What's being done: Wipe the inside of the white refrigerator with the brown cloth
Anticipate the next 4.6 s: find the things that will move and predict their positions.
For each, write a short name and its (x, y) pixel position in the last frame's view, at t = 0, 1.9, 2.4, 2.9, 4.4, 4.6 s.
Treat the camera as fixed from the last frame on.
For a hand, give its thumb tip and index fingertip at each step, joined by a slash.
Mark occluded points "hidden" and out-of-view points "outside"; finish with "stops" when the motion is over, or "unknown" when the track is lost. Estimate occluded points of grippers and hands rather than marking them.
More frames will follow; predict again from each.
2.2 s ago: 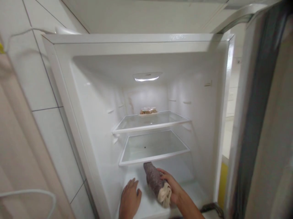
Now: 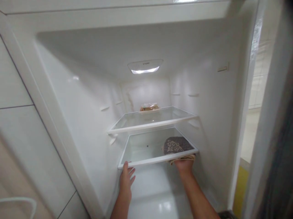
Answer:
brown patterned cloth: (179, 149) hidden (147, 166) (188, 163) (209, 184) (196, 155)

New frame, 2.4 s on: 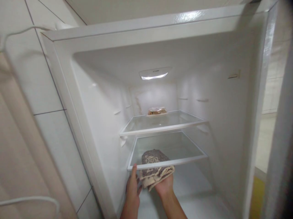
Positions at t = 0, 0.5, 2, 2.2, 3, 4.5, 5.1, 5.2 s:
brown patterned cloth: (156, 168) (198, 168) (222, 191) (207, 161) (162, 153) (144, 151) (159, 145) (166, 143)
left hand: (136, 164)/(139, 169) (135, 164)/(137, 169) (134, 164)/(136, 170) (135, 165)/(136, 171) (135, 166)/(137, 168) (143, 171)/(143, 182) (167, 149)/(161, 143) (174, 148)/(168, 141)
right hand: (163, 161)/(157, 158) (208, 167)/(205, 157) (231, 202)/(214, 180) (201, 168)/(205, 152) (151, 158)/(151, 148) (156, 162)/(152, 155) (195, 170)/(193, 156) (195, 170)/(192, 156)

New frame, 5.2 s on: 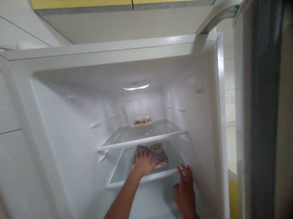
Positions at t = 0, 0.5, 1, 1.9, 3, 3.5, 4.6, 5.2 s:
brown patterned cloth: (151, 156) (165, 147) (133, 152) (163, 158) (103, 174) (111, 160) (115, 151) (96, 187)
left hand: (159, 161)/(154, 153) (173, 149)/(169, 143) (142, 151)/(139, 147) (173, 172)/(165, 156) (113, 193)/(111, 180) (119, 170)/(122, 158) (120, 152)/(124, 146) (102, 195)/(108, 178)
right hand: (180, 184)/(177, 168) (184, 184)/(178, 169) (183, 183)/(178, 169) (185, 186)/(179, 169) (185, 186)/(178, 169) (184, 186)/(179, 169) (186, 184)/(177, 169) (188, 186)/(180, 169)

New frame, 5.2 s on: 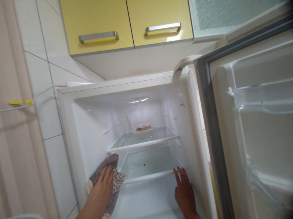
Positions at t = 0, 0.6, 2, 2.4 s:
brown patterned cloth: (106, 182) (118, 166) (107, 179) (111, 171)
left hand: (111, 189)/(115, 177) (121, 172)/(124, 163) (112, 185)/(116, 174) (115, 177)/(119, 166)

